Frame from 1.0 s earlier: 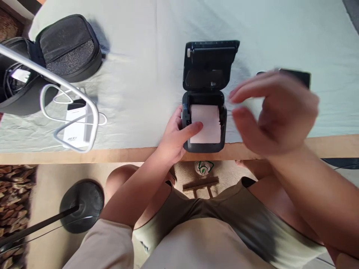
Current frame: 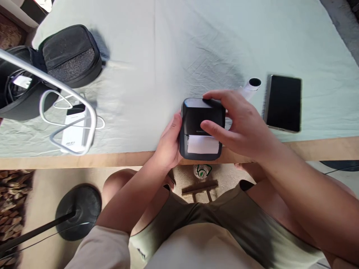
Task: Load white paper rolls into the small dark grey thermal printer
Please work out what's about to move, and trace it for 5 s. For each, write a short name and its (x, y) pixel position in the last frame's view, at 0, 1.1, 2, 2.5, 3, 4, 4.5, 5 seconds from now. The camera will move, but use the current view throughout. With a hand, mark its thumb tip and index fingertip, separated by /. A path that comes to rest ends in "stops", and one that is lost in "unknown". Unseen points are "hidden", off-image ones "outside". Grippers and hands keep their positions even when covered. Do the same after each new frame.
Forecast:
dark grey thermal printer: (202, 127) (204, 131) (193, 122) (194, 123) (194, 125) (202, 131) (199, 131) (205, 127)
thin white paper roll with wide black core: (250, 89) (250, 89) (250, 89) (250, 89) (235, 98) (206, 116) (200, 131) (211, 136)
thick white paper roll with narrow core: (203, 143) (207, 130) (236, 107) (221, 114) stops
left hand: (182, 104)/(196, 112) (198, 113)/(201, 111) (171, 104)/(188, 108) (176, 102)/(189, 109) (178, 105)/(188, 111) (192, 110)/(195, 111) (201, 118)/(193, 112) (214, 145)/(187, 100)
right hand: (201, 121)/(198, 100) (214, 123)/(210, 119) (219, 115)/(221, 103) (241, 92)/(250, 72) unknown

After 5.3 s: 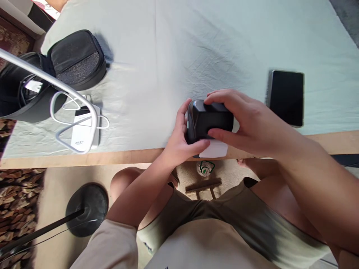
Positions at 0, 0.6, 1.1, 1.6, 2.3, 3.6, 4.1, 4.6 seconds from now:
dark grey thermal printer: (209, 124) (209, 127) (206, 126) (204, 123) (207, 128) (206, 124) (209, 128) (198, 121)
thin white paper roll with wide black core: (213, 149) (212, 145) (207, 145) (206, 122) (209, 129) (254, 83) stops
thick white paper roll with narrow core: (222, 110) (222, 110) (222, 110) (222, 110) (222, 110) (222, 110) (229, 110) (234, 110)
left hand: (212, 138)/(192, 99) (184, 106)/(201, 106) (185, 105)/(197, 107) (181, 104)/(192, 104) (193, 110)/(197, 104) (188, 105)/(191, 103) (189, 106)/(199, 105) (179, 106)/(192, 109)
right hand: (213, 128)/(202, 104) (214, 126)/(205, 102) (207, 127)/(199, 104) (223, 106)/(226, 98) (218, 122)/(212, 117) (262, 87)/(265, 61) (231, 94)/(233, 87) (231, 117)/(226, 105)

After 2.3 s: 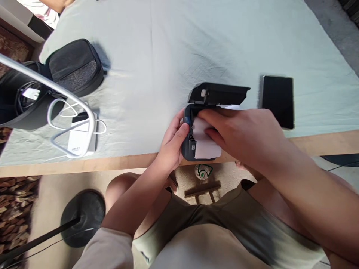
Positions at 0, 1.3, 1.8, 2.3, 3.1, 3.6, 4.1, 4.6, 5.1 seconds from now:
dark grey thermal printer: (201, 133) (200, 129) (202, 133) (193, 126) (196, 127) (197, 129) (199, 131) stops
thin white paper roll with wide black core: (204, 133) (243, 90) stops
thick white paper roll with narrow core: (228, 116) (228, 116) (228, 115) (228, 114) (232, 98) (222, 101) (215, 108) (203, 119) (206, 126)
left hand: (186, 116)/(191, 110) (182, 111)/(185, 108) (183, 111)/(193, 110) (174, 111)/(187, 115) (178, 110)/(188, 111) (181, 109)/(189, 110) (184, 112)/(188, 109) (191, 117)/(188, 108) (189, 119)/(184, 107)
right hand: (211, 126)/(206, 122) (253, 92)/(255, 68) (221, 101)/(222, 94) (226, 121)/(220, 110) (221, 102)/(229, 80) (217, 117)/(214, 86) (202, 117)/(202, 102) (200, 118)/(206, 115) (212, 125)/(209, 124)

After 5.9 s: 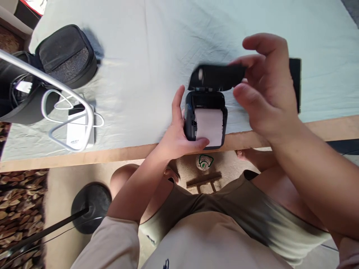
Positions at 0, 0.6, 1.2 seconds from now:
thick white paper roll with narrow core: (208, 126) (204, 138) (203, 139)
left hand: (213, 143)/(180, 83) (195, 112)/(187, 94) (196, 117)/(191, 96)

